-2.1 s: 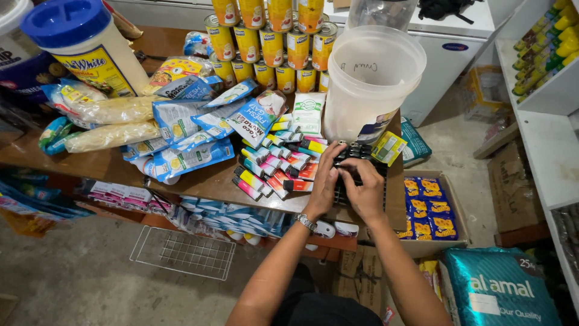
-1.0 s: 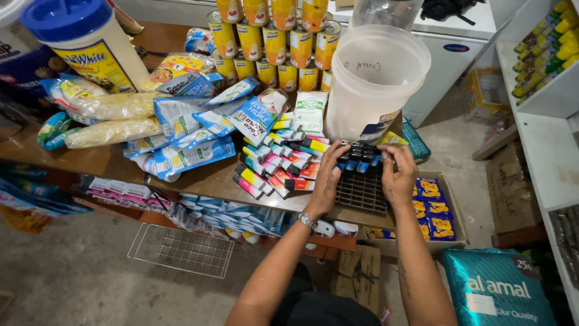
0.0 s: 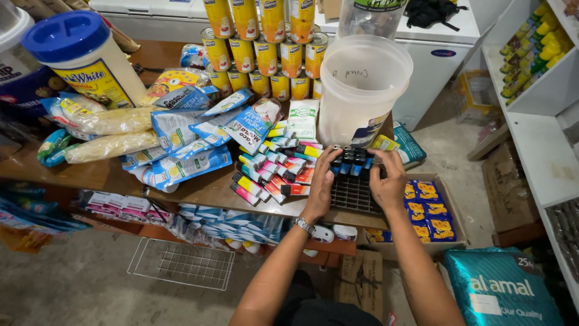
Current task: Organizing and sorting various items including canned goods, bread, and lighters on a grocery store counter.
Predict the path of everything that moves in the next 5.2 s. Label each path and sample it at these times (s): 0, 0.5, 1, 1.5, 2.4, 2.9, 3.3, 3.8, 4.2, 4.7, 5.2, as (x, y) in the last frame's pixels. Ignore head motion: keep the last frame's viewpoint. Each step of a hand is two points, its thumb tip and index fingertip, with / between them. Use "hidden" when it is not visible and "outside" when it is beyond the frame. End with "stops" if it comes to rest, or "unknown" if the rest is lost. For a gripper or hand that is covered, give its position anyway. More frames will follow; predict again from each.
blue lighter: (336, 168) (336, 169) (340, 165) (334, 164) (366, 166) (364, 161) (361, 158) hidden hidden hidden hidden
red-orange and white lighter: (295, 190) (295, 190) (295, 190) (295, 190) (295, 202) (294, 196) stops
left hand: (331, 172)/(339, 151) (329, 174)/(337, 152) (329, 175)/(337, 153) (328, 175)/(331, 150) (343, 180)/(338, 150) (358, 181)/(344, 145) (356, 186)/(349, 152) (316, 212)/(313, 187) (272, 195)/(262, 170) (283, 198)/(264, 163) (318, 175)/(316, 163)
right hand: (378, 164)/(372, 150) (334, 175)/(337, 160) (345, 163)/(348, 148) (339, 163)/(340, 151) (373, 162)/(372, 152) (366, 167)/(364, 152) (365, 165)/(367, 149) (315, 188)/(310, 174) (282, 154)/(283, 142) (288, 151)/(291, 141) (330, 170)/(335, 161)

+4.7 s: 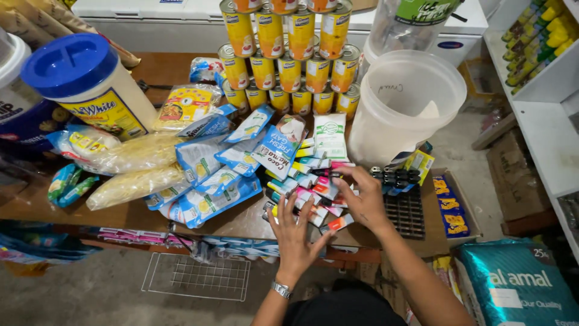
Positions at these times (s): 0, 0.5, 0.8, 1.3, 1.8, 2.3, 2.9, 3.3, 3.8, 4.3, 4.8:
teal lighter: hidden (371, 201) (416, 190) (418, 188) (420, 187) hidden hidden hidden hidden hidden hidden
teal lighter: hidden hidden hidden hidden hidden hidden (321, 180) (344, 189) (417, 192) (426, 178) (424, 180)
left hand: (333, 232)/(311, 198) (371, 208)/(367, 195) (410, 213)/(404, 179) (415, 208)/(412, 174) (410, 209)/(406, 173) (310, 204)/(288, 182) (340, 223)/(299, 185) (337, 193)/(328, 183) (417, 192)/(414, 172) (423, 193)/(423, 170) (422, 192)/(425, 168)
right hand: (334, 182)/(336, 172) (381, 201)/(385, 189) (428, 190)/(433, 182) (424, 188)/(427, 180) (425, 187)/(430, 179) (326, 187)/(326, 179) (332, 186)/(330, 178) (363, 196)/(358, 188) (422, 195)/(424, 178) (432, 180)/(437, 167) (427, 184)/(430, 172)

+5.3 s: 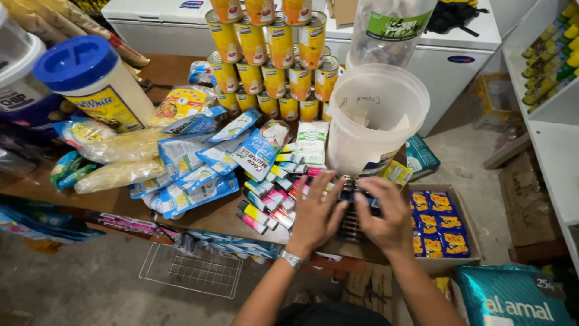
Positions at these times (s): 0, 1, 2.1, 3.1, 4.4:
teal lighter: hidden (297, 184) (393, 200) (387, 196) hidden
left hand: (346, 206)/(345, 180) (301, 207)/(291, 188) (383, 206)/(384, 184) (375, 213)/(384, 184) (321, 193)/(322, 183)
right hand: (361, 191)/(366, 179) (302, 194)/(303, 184) (401, 206)/(407, 191) (396, 200)/(397, 190) (332, 205)/(334, 181)

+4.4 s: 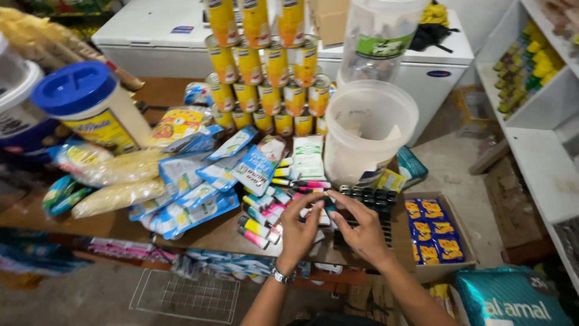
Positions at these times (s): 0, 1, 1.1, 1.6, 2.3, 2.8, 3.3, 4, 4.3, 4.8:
teal lighter: (330, 208) (387, 206) (386, 206) (389, 205) hidden hidden hidden hidden hidden hidden
teal lighter: hidden hidden hidden hidden hidden hidden hidden (289, 195) (302, 190) (338, 217)
left hand: (320, 203)/(320, 193) (374, 218)/(388, 189) (374, 217)/(387, 189) (378, 219)/(389, 190) (321, 224)/(319, 204) (257, 220)/(248, 208) (259, 216)/(245, 202) (258, 215)/(248, 202) (263, 215)/(255, 202) (329, 205)/(330, 193)
right hand: (331, 214)/(332, 191) (393, 209)/(397, 198) (393, 208)/(394, 196) (386, 212)/(391, 199) (341, 213)/(341, 207) (275, 201)/(274, 191) (268, 194)/(266, 191) (287, 205)/(283, 190) (304, 207)/(301, 200) (338, 216)/(336, 194)

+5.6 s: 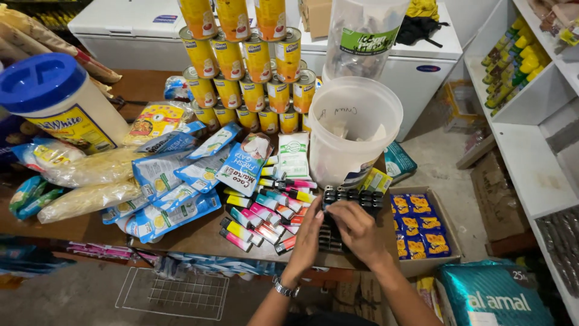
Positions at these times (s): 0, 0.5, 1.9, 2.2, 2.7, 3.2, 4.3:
teal lighter: hidden hidden (262, 204) (275, 200) (320, 216) (344, 211) hidden
left hand: (318, 215)/(319, 197) (327, 218)/(323, 198) (256, 227)/(257, 215) (255, 216)/(246, 197) (318, 210)/(316, 188) (325, 222)/(339, 193) (296, 219)/(298, 190)
right hand: (336, 217)/(332, 207) (336, 217)/(326, 200) (274, 205)/(273, 192) (281, 206)/(278, 188) (326, 216)/(324, 197) (347, 215)/(348, 206) (314, 214)/(314, 207)

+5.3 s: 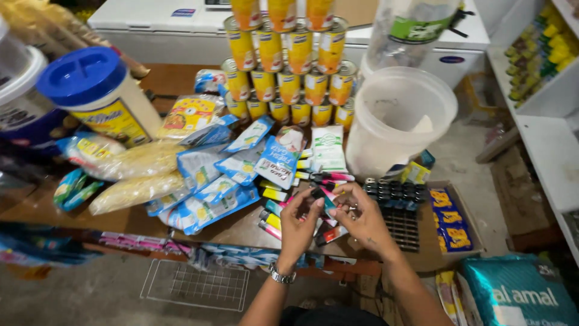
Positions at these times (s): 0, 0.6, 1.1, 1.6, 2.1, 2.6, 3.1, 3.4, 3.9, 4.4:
teal lighter: (327, 202) (403, 204) (401, 203) (397, 203) (396, 200) (397, 201) hidden hidden hidden hidden
left hand: (321, 203)/(317, 190) (387, 205)/(393, 184) (381, 216)/(396, 189) (383, 215)/(394, 188) (381, 216)/(398, 187) (379, 213)/(397, 189) (382, 215)/(399, 192) (375, 213)/(394, 192) (351, 200)/(353, 177) (294, 201)/(288, 182)
right hand: (330, 214)/(336, 200) (405, 209)/(411, 191) (400, 208)/(405, 196) (398, 208)/(403, 196) (396, 208)/(401, 192) (397, 208)/(402, 193) (398, 208)/(404, 195) (400, 210)/(400, 196) (516, 254)/(500, 232) (540, 254)/(514, 229)

